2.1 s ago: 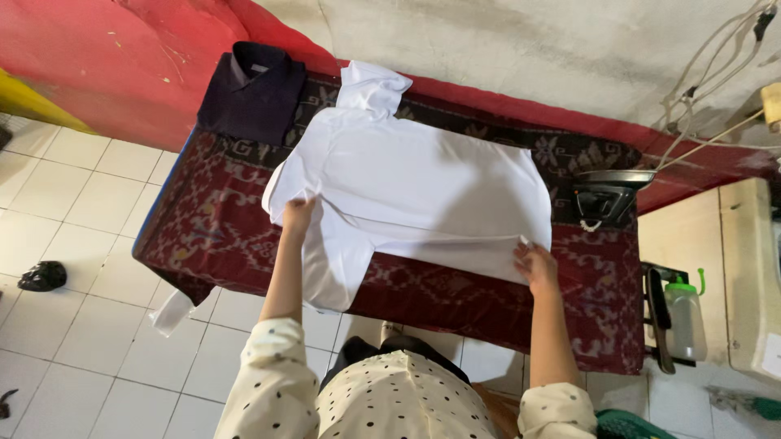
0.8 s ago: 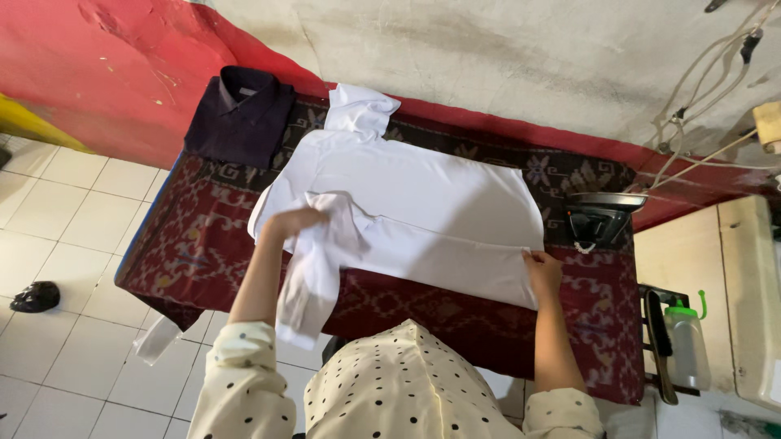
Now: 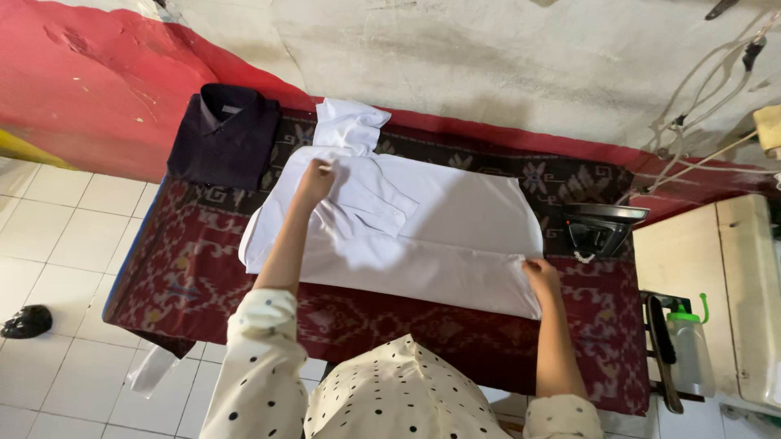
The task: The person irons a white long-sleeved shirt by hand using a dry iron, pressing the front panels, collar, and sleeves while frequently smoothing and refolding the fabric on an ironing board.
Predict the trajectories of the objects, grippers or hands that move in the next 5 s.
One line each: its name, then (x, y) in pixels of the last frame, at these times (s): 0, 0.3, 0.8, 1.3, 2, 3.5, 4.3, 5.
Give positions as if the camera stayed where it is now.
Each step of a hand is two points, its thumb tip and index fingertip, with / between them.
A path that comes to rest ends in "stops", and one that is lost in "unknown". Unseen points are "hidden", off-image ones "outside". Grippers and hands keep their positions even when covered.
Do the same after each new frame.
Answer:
left hand: (334, 171)/(327, 159) (255, 236)/(256, 228) (266, 257)/(253, 253) (254, 271)/(245, 265) (247, 280)/(241, 277) (263, 295)/(245, 271) (251, 291)/(239, 279) (359, 275)/(358, 248)
right hand: (519, 257)/(525, 257) (520, 282)/(533, 280) (528, 306)/(534, 306) (527, 303)/(536, 303) (525, 302)/(536, 308) (470, 298)/(485, 287) (451, 290)/(471, 277) (460, 282)/(480, 262)

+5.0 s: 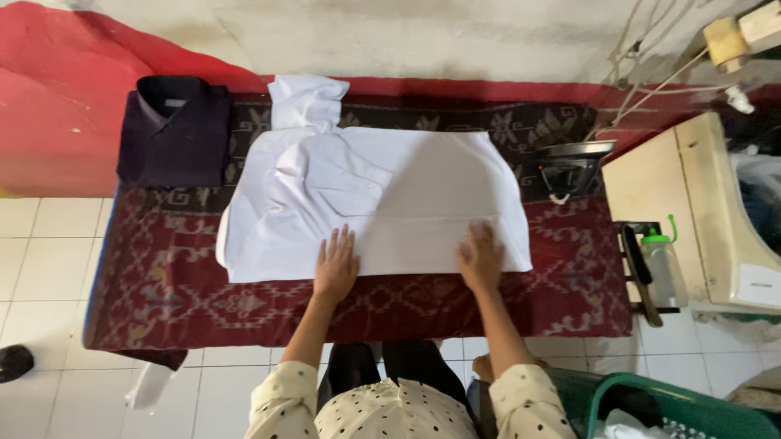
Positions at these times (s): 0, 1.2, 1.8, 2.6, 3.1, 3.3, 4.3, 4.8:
black corded iron: (571, 168) (594, 165) (546, 209) (531, 239) (543, 236) (575, 237) (492, 236) (491, 246)
left hand: (356, 257)/(350, 230) (440, 252)/(428, 226) (457, 262)/(428, 226) (458, 262)/(428, 225) (459, 260)/(428, 224) (459, 260)/(428, 223) (394, 256)/(385, 229) (391, 255)/(381, 227)
right hand: (458, 246)/(475, 223) (567, 200)/(588, 188) (537, 195)/(547, 193) (513, 225)/(529, 226) (529, 217)/(548, 220) (559, 216)/(579, 218) (482, 224)/(503, 224) (481, 240)/(503, 241)

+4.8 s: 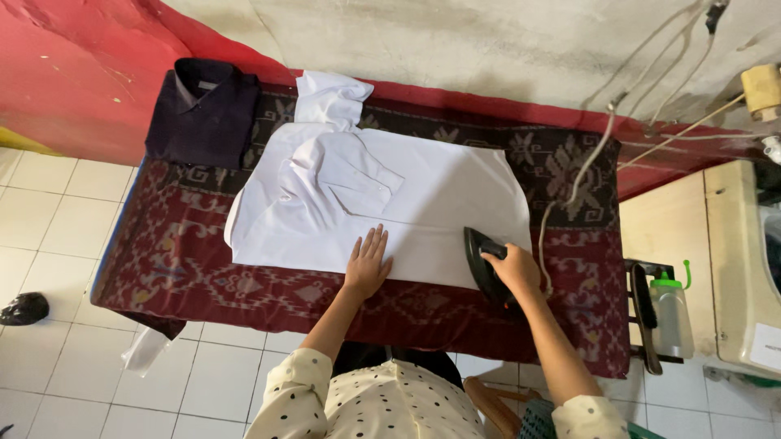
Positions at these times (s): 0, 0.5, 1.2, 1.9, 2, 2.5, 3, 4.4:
black corded iron: (489, 265) (439, 257) (445, 259) (466, 268) (450, 268) (377, 261) (320, 260) (389, 241)
left hand: (391, 260)/(384, 232) (361, 260)/(354, 233) (353, 256)/(340, 233) (305, 263)/(276, 249) (286, 261)/(251, 253) (238, 252)/(232, 256) (234, 252)/(234, 257) (324, 258)/(301, 250)
right hand: (481, 257)/(503, 260) (428, 258)/(445, 247) (435, 262)/(449, 248) (457, 269)/(471, 257) (441, 270)/(455, 258) (370, 266)/(385, 255) (311, 265)/(325, 251) (373, 234)/(386, 219)

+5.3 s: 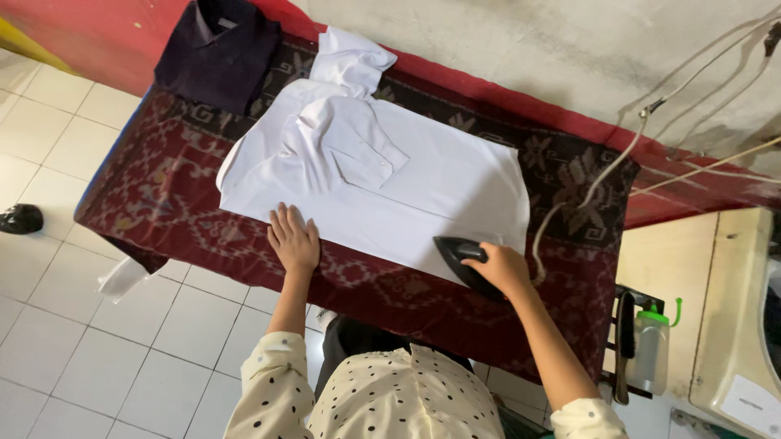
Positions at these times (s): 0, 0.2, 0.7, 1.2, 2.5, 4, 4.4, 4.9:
black corded iron: (471, 263) (425, 253) (330, 225) (277, 213) (275, 210) (382, 227) (383, 227) (488, 265)
left hand: (311, 222)/(289, 206) (309, 221)/(287, 206) (225, 208)/(212, 200) (229, 210)/(220, 209) (213, 203)/(210, 205) (228, 200)/(229, 204) (321, 223)/(305, 196) (356, 229)/(345, 207)
right hand: (463, 260)/(479, 248) (416, 257)/(431, 245) (320, 227)/(339, 217) (266, 216)/(284, 202) (267, 215)/(283, 201) (372, 219)/(396, 220) (375, 219)/(398, 219) (485, 253)/(505, 260)

